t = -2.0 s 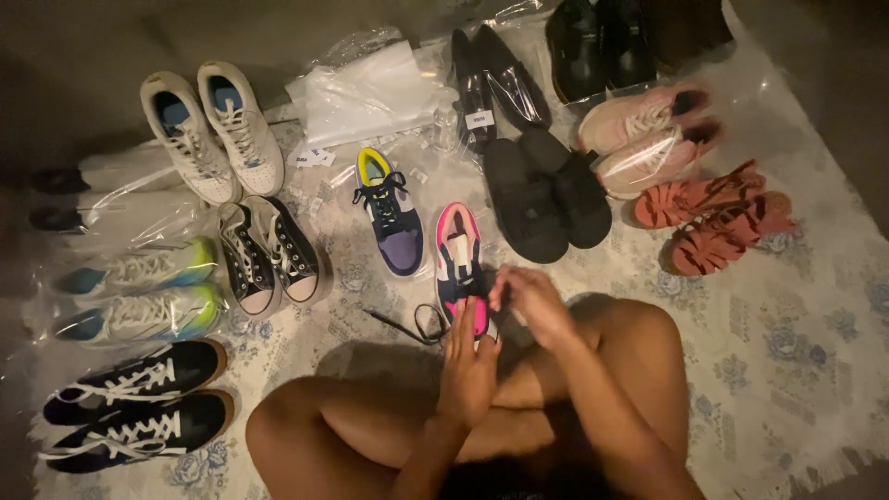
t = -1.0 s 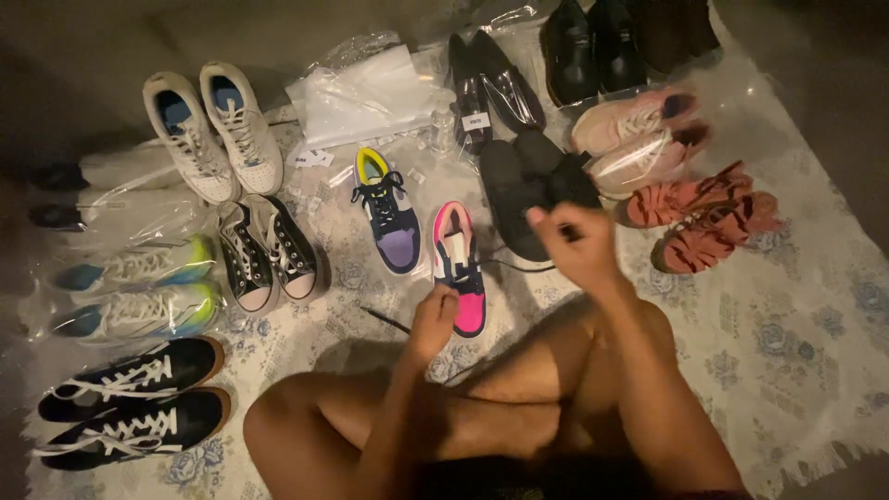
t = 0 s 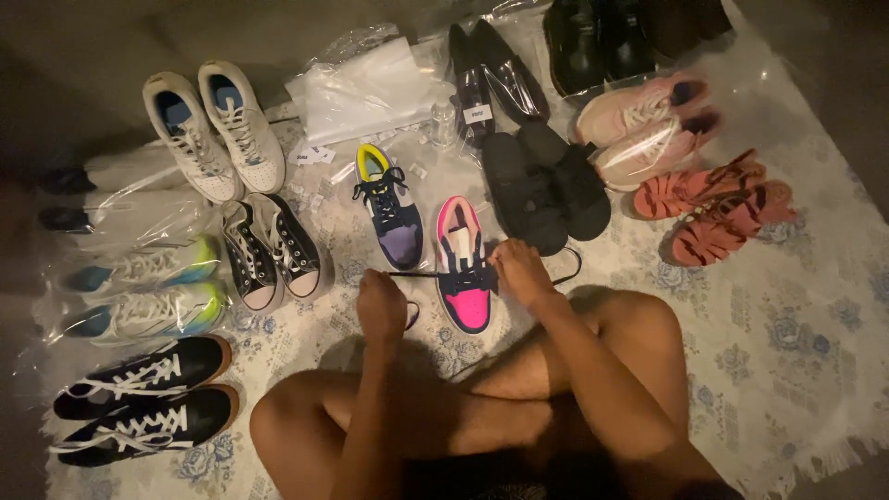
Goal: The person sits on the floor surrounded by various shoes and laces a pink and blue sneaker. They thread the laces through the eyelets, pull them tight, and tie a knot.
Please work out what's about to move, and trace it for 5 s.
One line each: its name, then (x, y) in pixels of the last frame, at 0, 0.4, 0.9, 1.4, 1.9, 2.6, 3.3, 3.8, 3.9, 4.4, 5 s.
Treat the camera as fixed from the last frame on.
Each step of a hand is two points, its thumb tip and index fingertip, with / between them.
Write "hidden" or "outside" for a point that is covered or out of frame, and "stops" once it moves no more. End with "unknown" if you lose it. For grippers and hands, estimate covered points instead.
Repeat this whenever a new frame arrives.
dark flat shoelace: (458, 276) (463, 277) (469, 277) (473, 279) (470, 280) (477, 277) (478, 277) (479, 274) (478, 275) (466, 278) (459, 286)
left hand: (386, 281)/(384, 285) (450, 286)/(463, 280) (465, 281)/(468, 278) (460, 275)/(449, 269) (455, 287)/(437, 278) (466, 270)/(464, 279) (458, 271)/(456, 268) (459, 274)/(458, 273) (467, 283)/(455, 275) (458, 284)/(449, 275) (438, 302)/(433, 315)
right hand: (492, 261)/(496, 258) (476, 276)/(477, 277) (480, 276)/(478, 274) (488, 287)/(487, 270) (473, 300)/(487, 271) (472, 298)/(486, 269) (474, 297)/(486, 268) (473, 298)/(486, 250) (474, 299)/(486, 247) (468, 311)/(483, 242) (461, 308)/(470, 254)

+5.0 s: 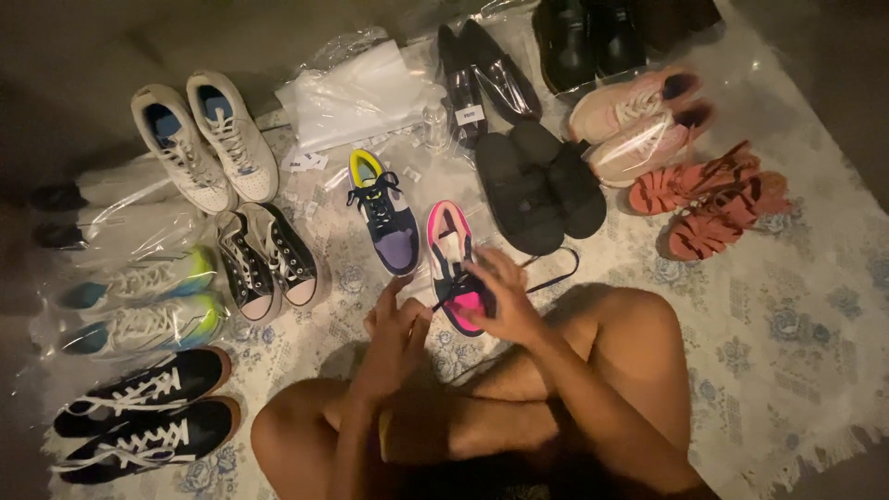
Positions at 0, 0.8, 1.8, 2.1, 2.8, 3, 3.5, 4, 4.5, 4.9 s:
left hand: (431, 311)/(426, 323) (383, 302)/(383, 308) (485, 329)/(443, 288) (443, 314)/(443, 313) (423, 304)/(427, 296) (420, 290)/(425, 287) (431, 280)/(432, 276) (437, 286)/(438, 278) (439, 283)/(439, 279) (422, 274)/(427, 273)
right hand: (455, 314)/(463, 259) (490, 313)/(496, 315) (483, 311)/(486, 324) (469, 322)/(469, 332) (453, 371)/(459, 380) (453, 371)/(454, 370) (471, 309)/(462, 304) (465, 282)/(450, 266) (453, 276)/(449, 273) (454, 278)/(452, 270)

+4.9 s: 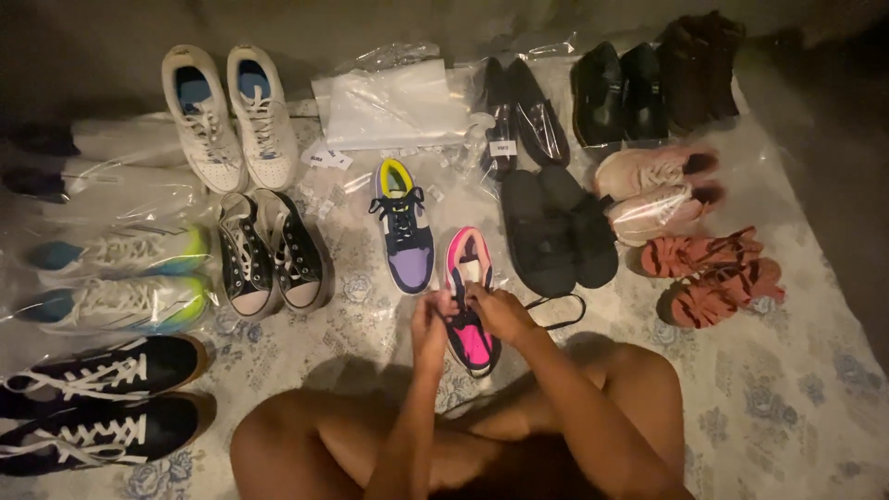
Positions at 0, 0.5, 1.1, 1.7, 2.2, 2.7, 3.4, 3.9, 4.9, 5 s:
dark flat shoelace: (465, 314) (450, 305) (463, 305) (478, 307) (500, 302) (485, 300) (488, 297) (533, 298) (635, 335) (647, 339)
left hand: (441, 294)/(444, 294) (376, 295)/(397, 274) (467, 315)/(455, 281) (467, 313)/(453, 279) (458, 310)/(437, 281) (436, 306)/(420, 287) (427, 298)/(384, 266) (479, 320)/(448, 270) (473, 326)/(464, 280) (477, 323)/(468, 279)
right hand: (471, 303)/(469, 295) (478, 302)/(469, 294) (488, 305)/(478, 298) (501, 312)/(504, 308) (572, 310)/(571, 310) (560, 294)/(556, 298) (592, 294)/(587, 295) (655, 298)/(650, 298) (870, 407)/(866, 406) outside

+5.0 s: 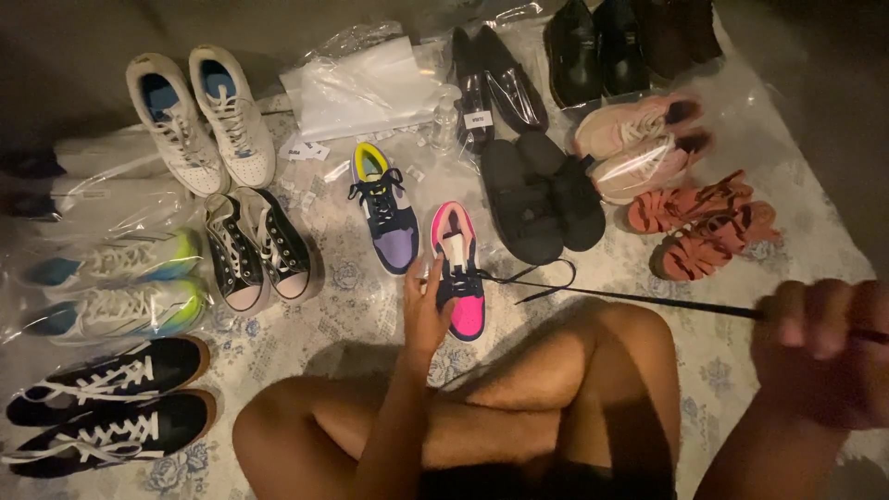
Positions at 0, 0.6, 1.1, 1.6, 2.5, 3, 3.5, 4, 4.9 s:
dark flat shoelace: (597, 293) (465, 283) (450, 280) (453, 281) (466, 285) (441, 295) (432, 292) (457, 289) (456, 289)
left hand: (458, 300)/(442, 258) (451, 296)/(427, 246) (446, 302)/(448, 248) (446, 301)/(448, 252) (458, 316)/(454, 273) (439, 358)/(440, 344) (438, 332)/(437, 330) (452, 288)/(440, 281) (438, 280)/(435, 285)
right hand: (855, 354)/(863, 344) (490, 296)/(483, 285) (454, 276)/(461, 274) (466, 277)/(473, 278) (498, 314)/(494, 321) (309, 426)/(321, 427) (450, 296)/(451, 295) (461, 282)/(468, 281) (471, 279)/(473, 281)

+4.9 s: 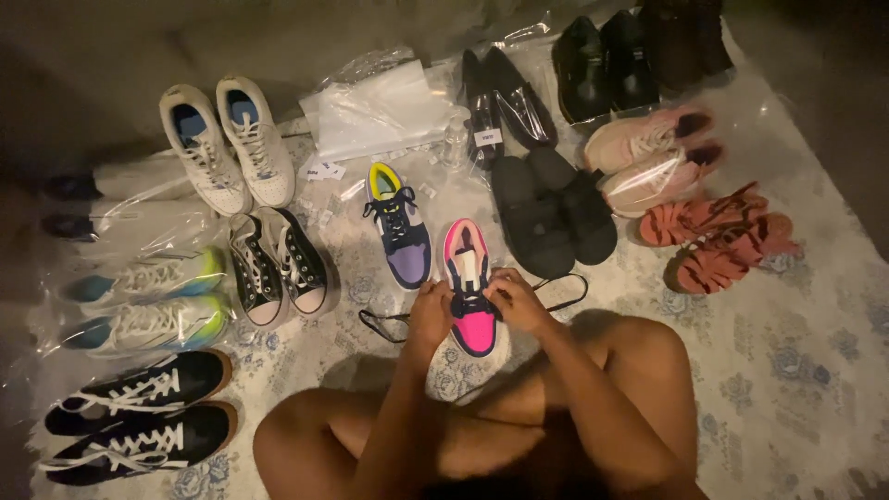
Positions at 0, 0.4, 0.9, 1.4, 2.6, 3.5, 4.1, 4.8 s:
dark flat shoelace: (471, 301) (473, 298) (484, 299) (490, 322) (508, 296) (517, 266) (519, 286) (463, 239)
left hand: (453, 292)/(450, 298) (447, 303)/(445, 310) (423, 277)/(432, 295) (400, 302)/(397, 316) (485, 232)/(481, 200) (538, 209)/(532, 187) (535, 198)/(536, 181) (430, 183)/(432, 171)
right hand: (486, 292)/(488, 294) (514, 297)/(510, 301) (568, 256)/(566, 282) (580, 247)/(603, 278) (532, 225)/(569, 152) (541, 194)/(551, 183) (539, 194)/(550, 182) (478, 289)/(477, 306)

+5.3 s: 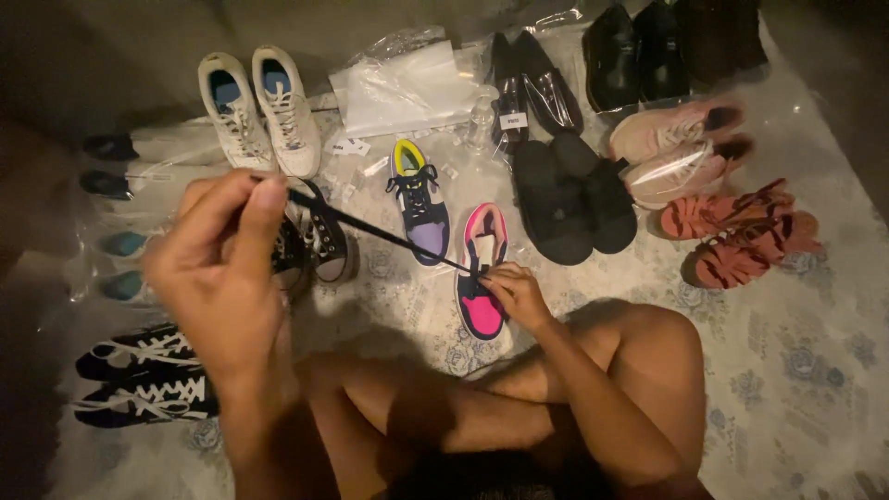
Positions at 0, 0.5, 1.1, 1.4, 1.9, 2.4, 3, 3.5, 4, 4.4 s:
dark flat shoelace: (392, 239) (361, 270) (319, 277) (339, 273) (435, 202) (472, 269) (404, 318) (423, 289) (372, 207) (485, 251)
left hand: (282, 192)/(264, 168) (195, 275)/(190, 260) (117, 294)/(113, 288) (140, 275)/(142, 274) (367, 97)/(379, 111) (395, 246)/(392, 249) (318, 242)/(318, 239) (359, 197)/(354, 191) (214, 116)/(207, 112) (478, 159)/(485, 147)
right hand: (485, 286)/(480, 281) (472, 291)/(484, 254) (478, 300)/(490, 245) (475, 300)/(488, 244) (485, 285)/(480, 287) (554, 269)/(544, 290) (444, 358)/(458, 367) (447, 330)/(440, 337) (422, 362)/(413, 354) (451, 321)/(447, 321)

